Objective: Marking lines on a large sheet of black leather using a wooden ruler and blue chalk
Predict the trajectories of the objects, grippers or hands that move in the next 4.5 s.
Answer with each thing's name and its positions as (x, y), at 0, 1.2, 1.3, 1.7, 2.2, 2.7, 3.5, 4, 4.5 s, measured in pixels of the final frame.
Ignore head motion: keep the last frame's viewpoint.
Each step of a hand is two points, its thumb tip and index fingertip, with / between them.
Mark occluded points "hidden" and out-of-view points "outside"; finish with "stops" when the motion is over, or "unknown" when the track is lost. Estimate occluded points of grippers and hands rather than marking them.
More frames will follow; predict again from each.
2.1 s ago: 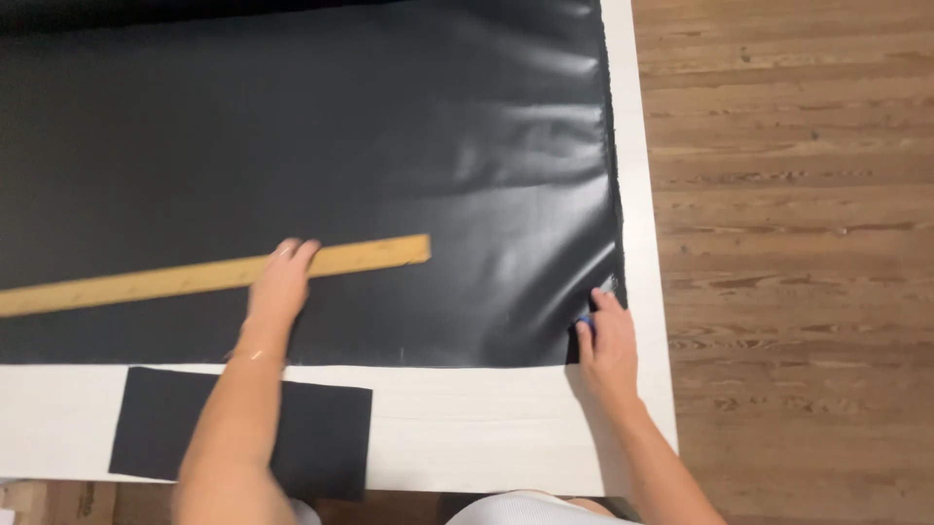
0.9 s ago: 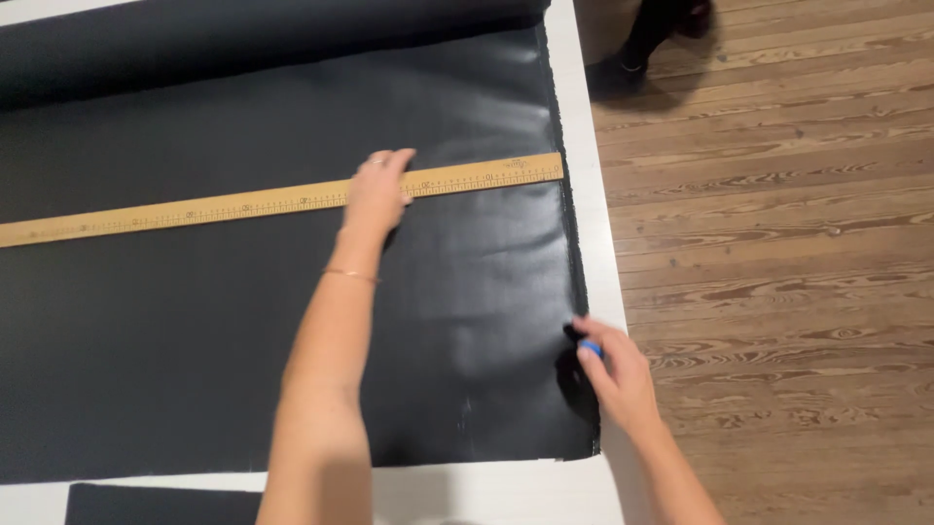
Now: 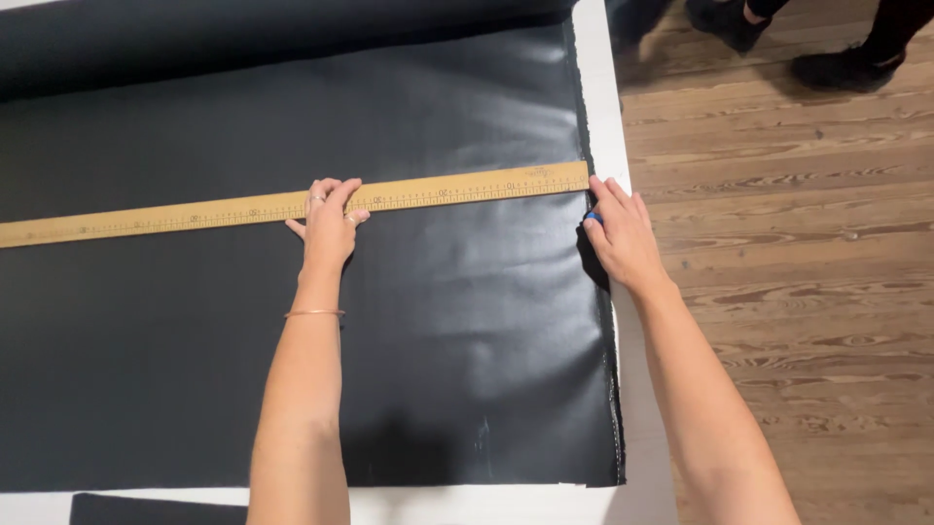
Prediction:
blue tailor's chalk: (593, 219) (511, 250) (493, 247) (555, 246) (609, 197) (607, 197) (497, 218) (475, 208) (474, 209)
right hand: (585, 221)/(591, 216) (507, 253)/(511, 235) (487, 253)/(493, 254) (545, 246)/(547, 242) (599, 204)/(602, 198) (601, 202)/(600, 199) (495, 227)/(501, 218) (474, 216)/(484, 212) (473, 213)/(481, 210)

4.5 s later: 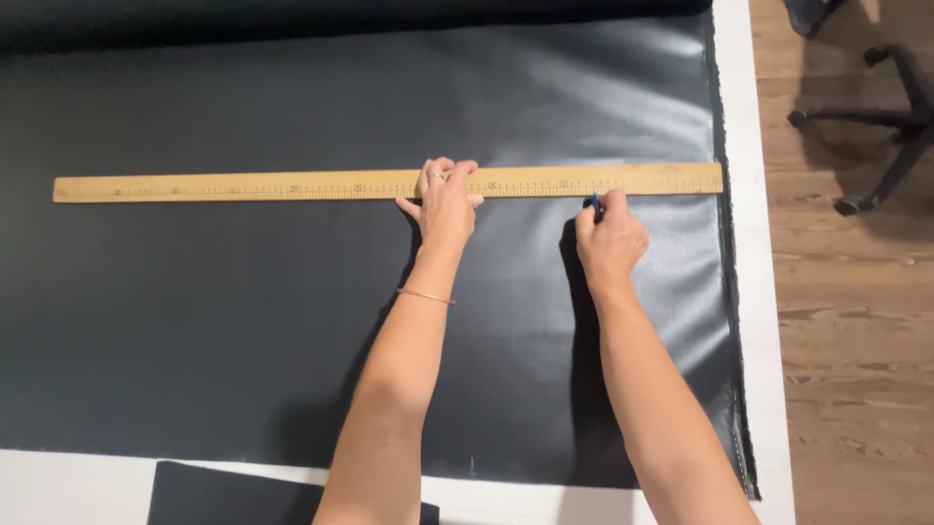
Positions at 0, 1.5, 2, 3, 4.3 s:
long wooden ruler: (387, 184) (387, 205) (387, 205) (387, 205) (392, 182)
blue tailor's chalk: (595, 206) (696, 517) (670, 479) (649, 428) (606, 206)
left hand: (474, 202)/(476, 170) (607, 510)/(576, 443) outside/(609, 508) (513, 302)/(518, 270) (469, 199)/(471, 168)
right hand: (592, 210)/(603, 207) outside/(700, 500) (674, 491)/(673, 468) (652, 436)/(650, 423) (605, 212)/(610, 201)

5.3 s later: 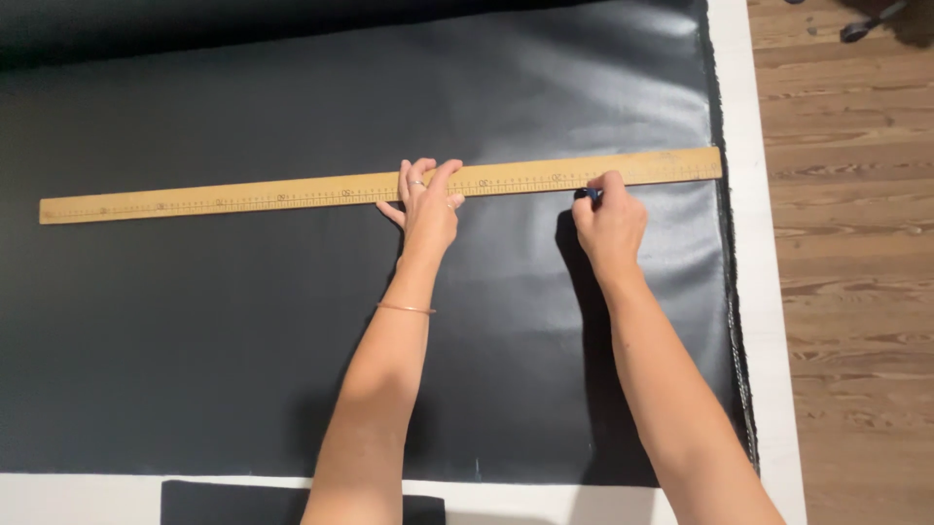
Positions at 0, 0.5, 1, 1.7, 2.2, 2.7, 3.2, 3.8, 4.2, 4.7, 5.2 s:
long wooden ruler: (379, 187) (369, 194) (373, 193) (373, 194) (348, 191) (283, 193) (274, 194) (273, 195) (270, 195) (263, 195) (252, 194)
blue tailor's chalk: (593, 194) (657, 246) (633, 226) (615, 214) (621, 208) (651, 202) (627, 192) (627, 191) (583, 210) (498, 211) (480, 203)
left hand: (460, 199)/(458, 168) (458, 205)/(457, 171) (457, 205)/(457, 171) (455, 204)/(455, 172) (432, 201)/(433, 169) (367, 203)/(368, 173) (354, 205)/(354, 176) stops
right hand: (588, 198)/(594, 188) (649, 255)/(679, 233) (633, 230)/(639, 222) (623, 215)/(634, 203) (623, 212)/(632, 202) (654, 205)/(655, 203) (631, 193)/(634, 194) (628, 192)/(632, 193) (581, 218)/(593, 211) (499, 216)/(504, 215) (479, 209)/(485, 207)

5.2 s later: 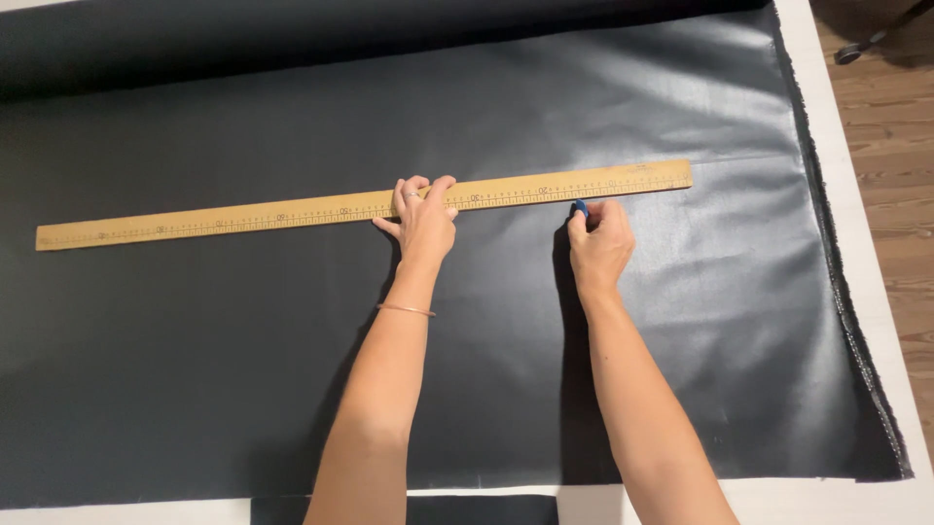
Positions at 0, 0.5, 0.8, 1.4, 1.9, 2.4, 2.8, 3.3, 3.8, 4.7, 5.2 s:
long wooden ruler: (365, 206) (364, 206) (364, 206) (364, 208) (361, 213) (267, 221) (264, 219) (259, 221) (253, 225) (258, 218) (249, 216)
blue tailor's chalk: (581, 209) (575, 207) (574, 208) (596, 208) (708, 223) (616, 197) (606, 203) (602, 203) (595, 207) (473, 226) (459, 219)
left hand: (451, 213)/(451, 185) (450, 213)/(450, 186) (450, 214)/(450, 185) (449, 217)/(452, 185) (443, 220)/(445, 190) (348, 231)/(350, 203) (341, 230)/(343, 202) (340, 227)/(344, 200) (338, 230)/(340, 204) (341, 223)/(344, 195) (335, 222)/(335, 194)
right hand: (580, 215)/(588, 213) (572, 210)/(581, 209) (572, 209)/(580, 210) (595, 213)/(599, 214) (705, 227)/(707, 223) (616, 201)/(614, 201) (606, 205)/(603, 208) (601, 208)/(599, 208) (595, 212)/(593, 210) (471, 233)/(476, 232) (458, 225)/(462, 225)

